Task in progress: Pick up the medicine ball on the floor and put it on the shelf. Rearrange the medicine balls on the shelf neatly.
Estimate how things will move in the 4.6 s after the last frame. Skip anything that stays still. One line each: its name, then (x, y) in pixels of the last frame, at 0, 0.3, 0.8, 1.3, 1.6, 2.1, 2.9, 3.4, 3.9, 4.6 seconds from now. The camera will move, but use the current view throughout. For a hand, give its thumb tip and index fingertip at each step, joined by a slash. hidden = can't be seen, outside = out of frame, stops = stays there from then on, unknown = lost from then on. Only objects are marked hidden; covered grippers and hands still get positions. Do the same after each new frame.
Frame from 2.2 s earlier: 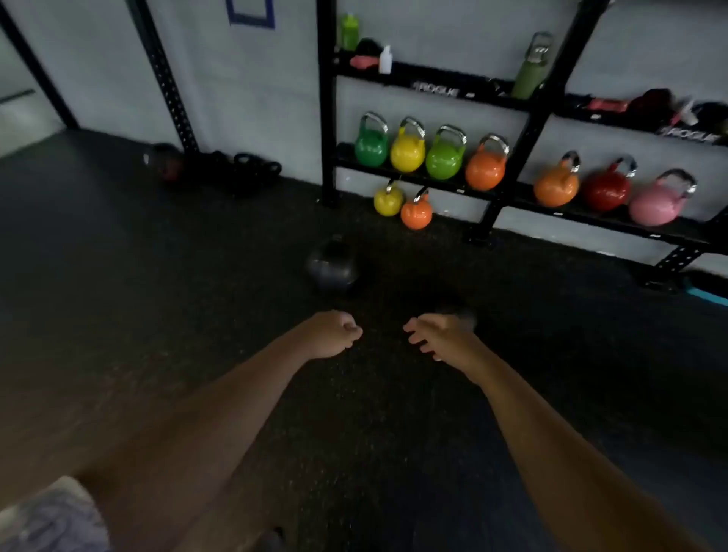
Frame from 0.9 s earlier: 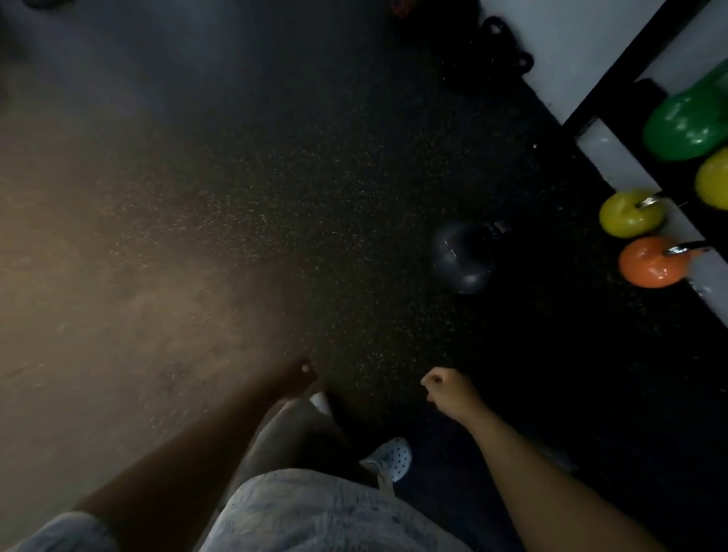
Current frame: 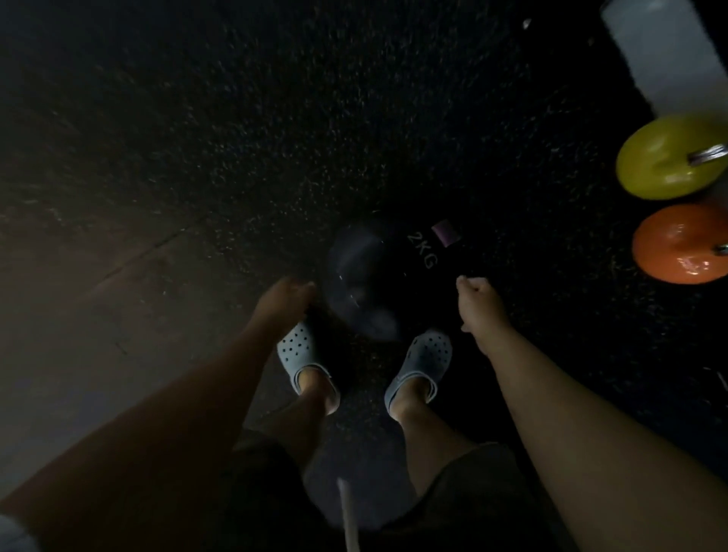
black 2KG medicine ball with purple tag: (390, 277) (394, 276) (526, 229) hidden hidden hidden hidden hidden hidden hidden
left hand: (310, 284)/(310, 293) (330, 238)/(335, 254) (455, 125)/(457, 158) unknown
right hand: (462, 278)/(458, 287) (457, 245)/(447, 266) (717, 197)/(636, 222) unknown

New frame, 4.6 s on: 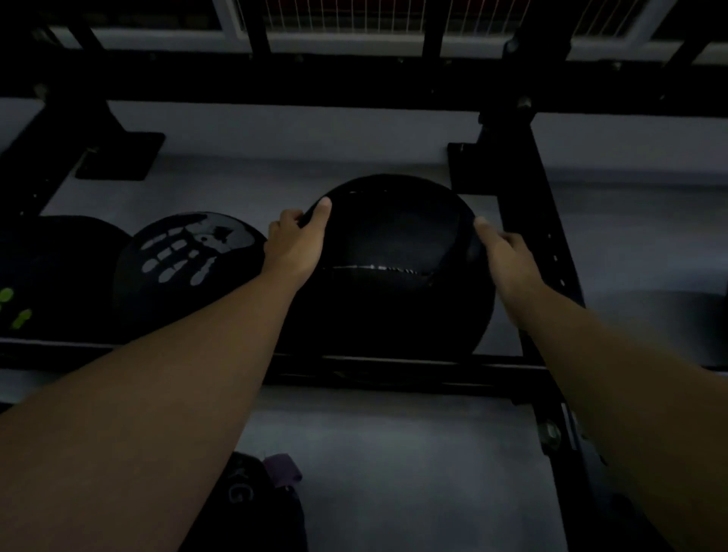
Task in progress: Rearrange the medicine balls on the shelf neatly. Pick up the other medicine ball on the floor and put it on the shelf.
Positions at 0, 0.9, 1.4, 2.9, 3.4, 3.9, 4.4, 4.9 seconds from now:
large black medicine ball with white stitching: (389, 271) (394, 254) (428, 220) outside outside outside hidden hidden
left hand: (326, 196)/(304, 212) (284, 185)/(298, 206) (236, 127)/(301, 160) (390, 484)/(379, 461) (393, 482)/(385, 448) outside unknown
right hand: (475, 215)/(484, 234) (499, 183)/(484, 207) (651, 140)/(558, 177) (549, 484)/(535, 468) (541, 478)/(526, 456) outside unknown

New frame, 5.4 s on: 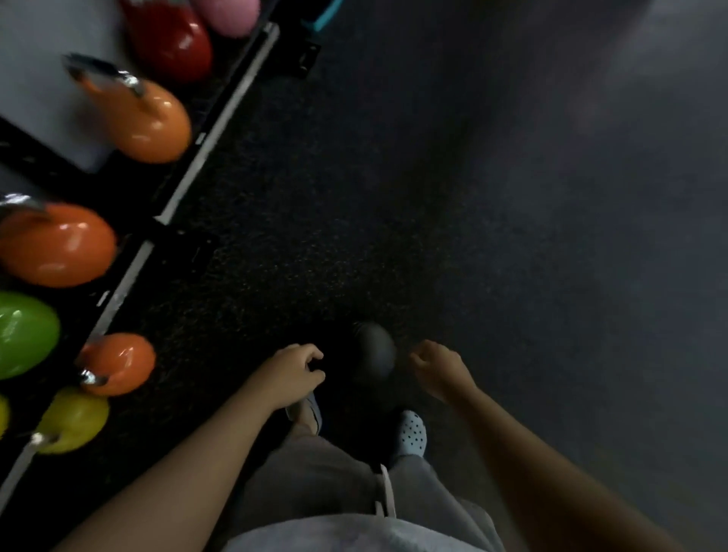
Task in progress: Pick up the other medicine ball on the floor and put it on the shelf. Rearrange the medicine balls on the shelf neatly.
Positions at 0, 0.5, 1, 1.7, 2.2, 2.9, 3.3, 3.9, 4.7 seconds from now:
small plain black medicine ball: (362, 353) (362, 353) (363, 355) (360, 215) hidden hidden hidden hidden hidden
left hand: (323, 371)/(323, 355) (340, 346)/(340, 347) (339, 331)/(346, 342) (293, 173)/(327, 181) unknown
right hand: (412, 354)/(408, 361) (404, 356)/(404, 360) (392, 345)/(382, 353) (418, 163)/(392, 179) unknown

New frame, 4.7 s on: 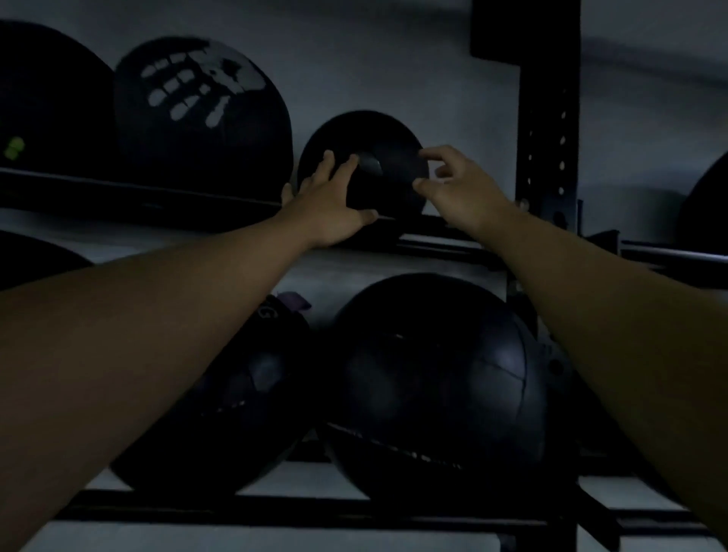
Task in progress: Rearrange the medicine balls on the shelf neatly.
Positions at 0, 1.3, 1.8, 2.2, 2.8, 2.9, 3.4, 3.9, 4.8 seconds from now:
left hand: (381, 218)/(357, 163) (433, 301)/(385, 284) (444, 354)/(385, 317) (373, 344)/(365, 307) (384, 322)/(371, 303) (372, 310)/(368, 294) (430, 330)/(388, 291) (306, 291)/(291, 268) (189, 297)/(176, 289)
right hand: (418, 181)/(419, 157) (475, 280)/(469, 280) (486, 287)/(481, 287) (491, 311)/(493, 305) (487, 315)/(488, 302) (489, 323)/(493, 309) (473, 309)/(481, 288) (362, 305)/(376, 274) (238, 283)/(252, 281)

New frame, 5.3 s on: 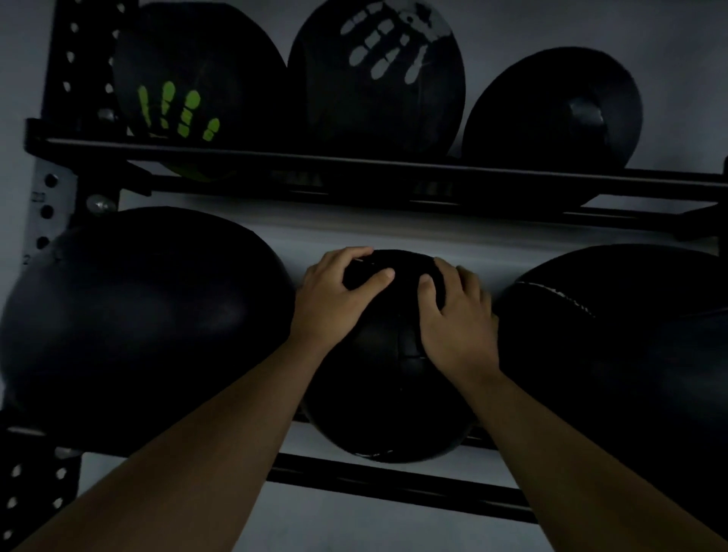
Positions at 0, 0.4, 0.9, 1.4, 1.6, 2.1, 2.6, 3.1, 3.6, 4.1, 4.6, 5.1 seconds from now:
black 2KG medicine ball with purple tag: (392, 355) (395, 367) (402, 322) stops
small plain black medicine ball: (553, 127) (553, 127) (553, 127) (553, 127) (553, 127) (553, 127) (553, 127) (552, 132) (544, 126) (546, 127) (540, 118) (540, 118)
left hand: (389, 270)/(376, 250) (381, 299)/(370, 261) (128, 213)/(121, 186) (73, 236)/(97, 216) (73, 236)/(101, 216) (167, 169)/(179, 145) (493, 50)/(490, 30) (588, 50)/(578, 28) (560, 64)/(551, 42) (561, 64)/(549, 44) (441, 38)/outside (343, 38)/outside
right hand: (427, 279)/(437, 257) (428, 300)/(443, 274) (213, 213)/(251, 193) (128, 238)/(187, 215) (131, 238)/(191, 216) (209, 167)/(250, 156) (645, 10)/(646, 20) (625, 42)/(619, 73) (603, 35)/(591, 52) (599, 38)/(582, 44) outside/(463, 7) (378, 12)/outside

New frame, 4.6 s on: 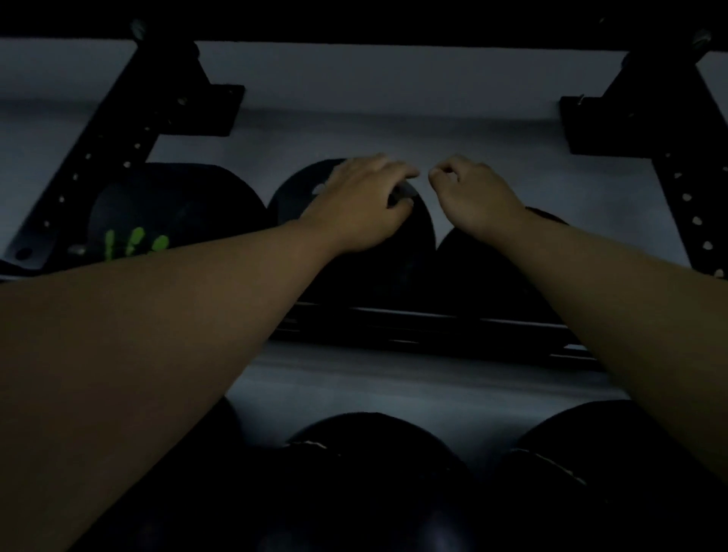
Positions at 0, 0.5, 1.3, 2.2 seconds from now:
left hand: (409, 201)/(412, 170) (318, 197)/(313, 167) (166, 173)/(176, 148) (119, 203)/(131, 170)
right hand: (433, 169)/(428, 177) (351, 179)/(372, 162) (211, 172)/(237, 154) (115, 200)/(159, 176)

